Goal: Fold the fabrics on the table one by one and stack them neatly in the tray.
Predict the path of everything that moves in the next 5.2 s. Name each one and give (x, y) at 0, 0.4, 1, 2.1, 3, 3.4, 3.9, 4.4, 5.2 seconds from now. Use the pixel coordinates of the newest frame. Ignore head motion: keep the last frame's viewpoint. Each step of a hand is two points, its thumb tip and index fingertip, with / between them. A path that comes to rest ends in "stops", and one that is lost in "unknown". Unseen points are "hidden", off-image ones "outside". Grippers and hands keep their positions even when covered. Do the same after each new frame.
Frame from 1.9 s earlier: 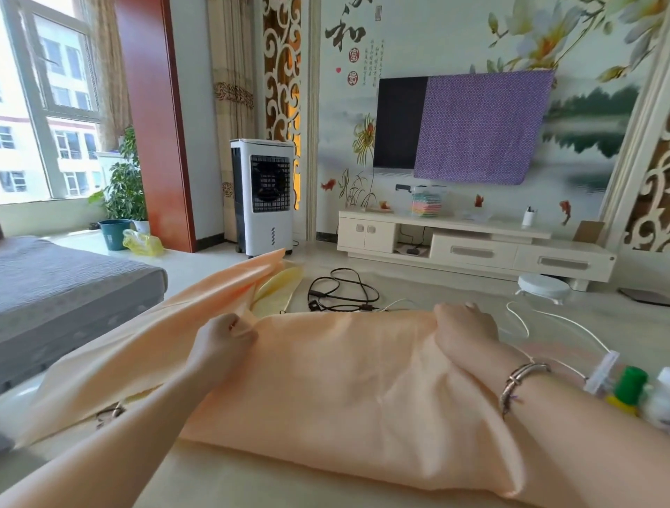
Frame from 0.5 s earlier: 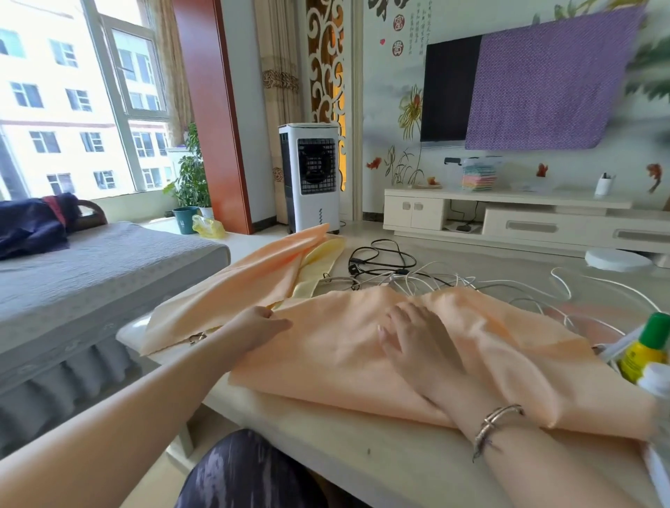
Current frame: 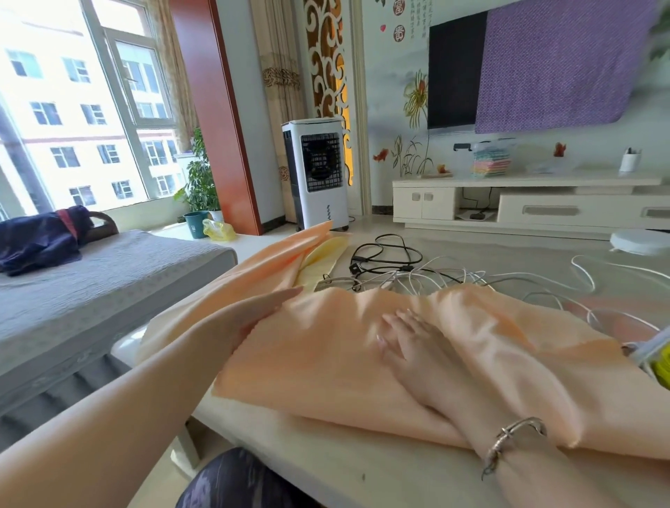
peach fabric: (419, 361) (420, 362) (421, 362) (388, 359) (385, 357) (386, 353) (382, 359) (386, 381) (374, 376)
right hand: (378, 335)/(383, 306) (376, 334)/(379, 307) (378, 336)/(378, 307) (521, 326)/(531, 311) (574, 358)/(565, 336) (537, 327)/(542, 292) (486, 451)/(462, 393) (518, 392)/(522, 406) (464, 336)/(471, 337)

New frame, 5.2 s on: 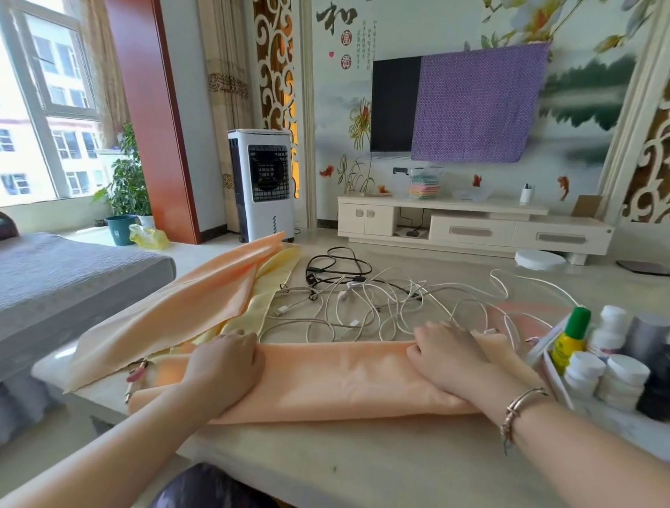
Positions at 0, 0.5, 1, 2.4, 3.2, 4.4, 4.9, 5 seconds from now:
peach fabric: (335, 379) (336, 383) (341, 388) (290, 391) (283, 390) (295, 368) (351, 388) (362, 392)
left hand: (260, 336)/(252, 350) (254, 349)/(251, 346) (265, 354)/(303, 317) (284, 314)/(282, 360) (286, 352)/(288, 355) (280, 301)/(278, 302) (335, 369)/(341, 339) (351, 376)/(356, 345)
right hand: (413, 338)/(418, 339) (411, 329)/(435, 350) (416, 345)/(445, 339) (327, 434)/(299, 401) (294, 380)/(303, 340) (278, 405)/(285, 355) (400, 372)/(376, 357) (419, 362)/(398, 366)

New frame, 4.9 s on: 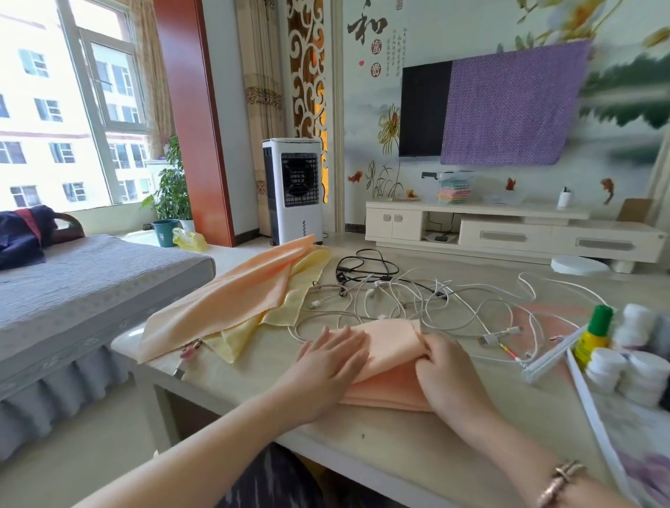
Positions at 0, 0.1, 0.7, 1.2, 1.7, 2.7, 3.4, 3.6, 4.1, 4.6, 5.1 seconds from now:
peach fabric: (379, 363) (388, 367) (441, 348) outside outside outside hidden hidden hidden hidden hidden
peach fabric: (230, 293) (230, 293) (230, 293) (230, 293) (230, 293) (230, 293) (227, 292) (226, 292) (314, 341) (450, 358) (432, 332)
left hand: (364, 351)/(369, 328) (379, 358)/(383, 333) (423, 384)/(445, 325) outside outside (597, 350)/(628, 359) (241, 318)/(231, 310) (235, 319)/(234, 325) (373, 286)/(374, 293) (407, 408)/(403, 337) (422, 352)/(401, 374)
right hand: (423, 358)/(401, 345) (441, 350)/(421, 353) (444, 332)/(451, 338) outside outside outside/(660, 281) (312, 318)/(302, 303) (308, 322)/(298, 309) (371, 271)/(339, 292) (488, 282)/(493, 260) (460, 404)/(444, 366)

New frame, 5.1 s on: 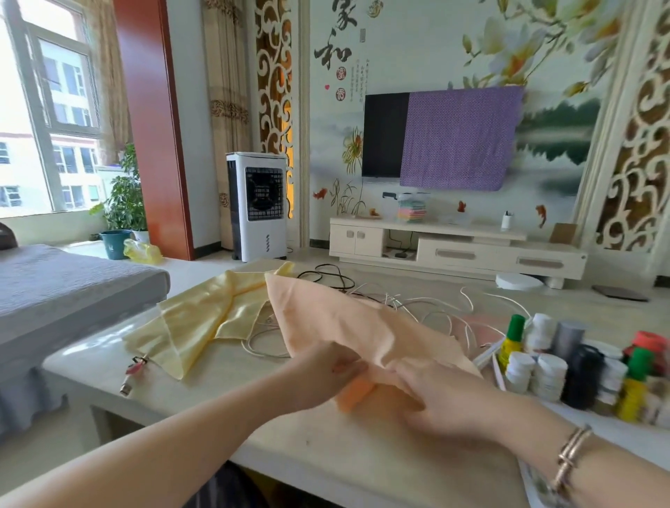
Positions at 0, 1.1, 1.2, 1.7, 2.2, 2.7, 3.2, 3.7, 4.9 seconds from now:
peach fabric: (372, 340) (365, 314) (355, 266) (372, 354) (360, 183) (321, 276) (317, 328) (300, 393) (326, 345)
left hand: (364, 360)/(343, 381) (240, 211)/(251, 218) (235, 171)/(261, 177) (257, 284)/(246, 274) (274, 160)/(295, 137) (240, 303)/(260, 273) (239, 315)/(244, 331) (230, 354)/(216, 361) (302, 312)/(298, 296)
right hand: (396, 406)/(385, 373) (423, 268)/(424, 255) (441, 196)/(435, 196) (472, 310)/(460, 302) (413, 165)/(408, 127) (414, 319)/(394, 275) (417, 329)/(424, 351) (418, 350)/(427, 361) (418, 313)/(435, 302)

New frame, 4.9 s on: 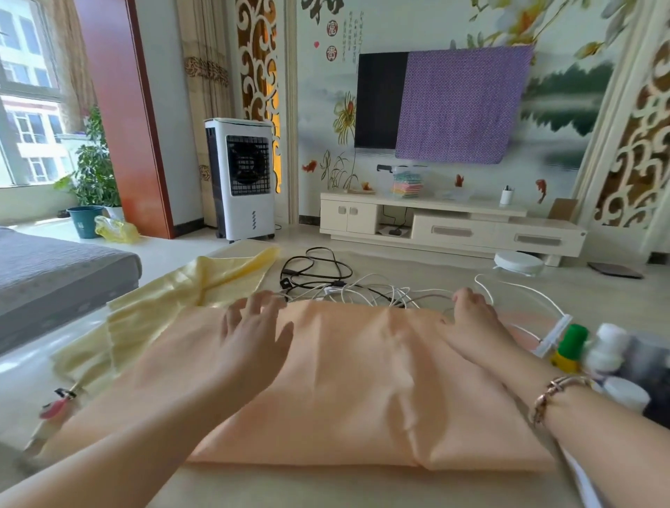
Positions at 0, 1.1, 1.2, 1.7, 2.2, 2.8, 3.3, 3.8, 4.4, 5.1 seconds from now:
peach fabric: (325, 382) (324, 379) (323, 380) (316, 396) (319, 455) (305, 431) (295, 432) (305, 430) (347, 450) (333, 450)
left hand: (290, 317)/(285, 295) (333, 360)/(316, 319) (333, 360)/(317, 320) (294, 498)/(314, 417) (200, 408)/(207, 435) (220, 381)/(218, 387) (377, 415)/(393, 393) (398, 464)/(390, 393) (474, 452)/(476, 439) (366, 421)/(347, 434)
right hand: (437, 314)/(456, 300) (498, 354)/(479, 326) (499, 359)/(479, 329) (438, 468)/(401, 426) (449, 429)/(467, 444) (410, 381)/(417, 380) (416, 389)/(422, 369) (449, 401)/(476, 401) (436, 354)/(460, 369) (383, 388)/(372, 389)

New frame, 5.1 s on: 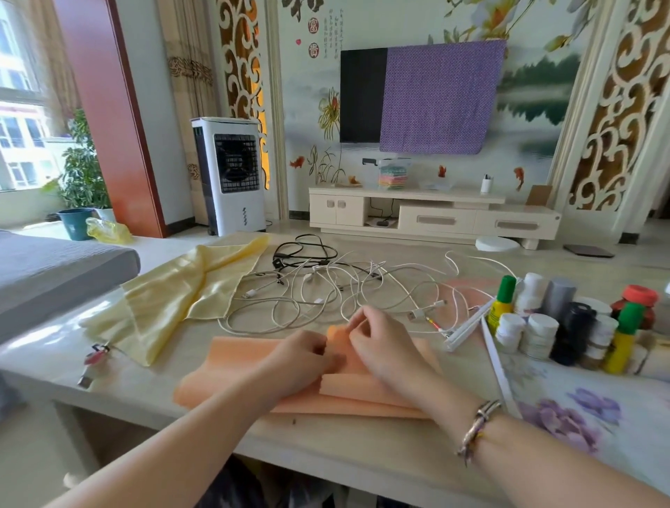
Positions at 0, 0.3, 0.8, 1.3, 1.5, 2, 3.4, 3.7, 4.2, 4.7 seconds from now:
peach fabric: (319, 377) (317, 376) (313, 372) (355, 357) (358, 372) (389, 375) outside outside outside hidden
left hand: (345, 355)/(330, 364) (310, 343)/(305, 335) (236, 357)/(199, 351) (320, 307)/(323, 307) (371, 326)/(368, 327) (419, 365)/(423, 353) outside outside outside (272, 302)/(286, 306)
right hand: (357, 330)/(349, 331) (330, 362)/(326, 344) (320, 372)/(324, 333) (323, 374)/(318, 346) (370, 369)/(364, 330) (437, 331)/(432, 346) outside outside outside (364, 303)/(352, 286)

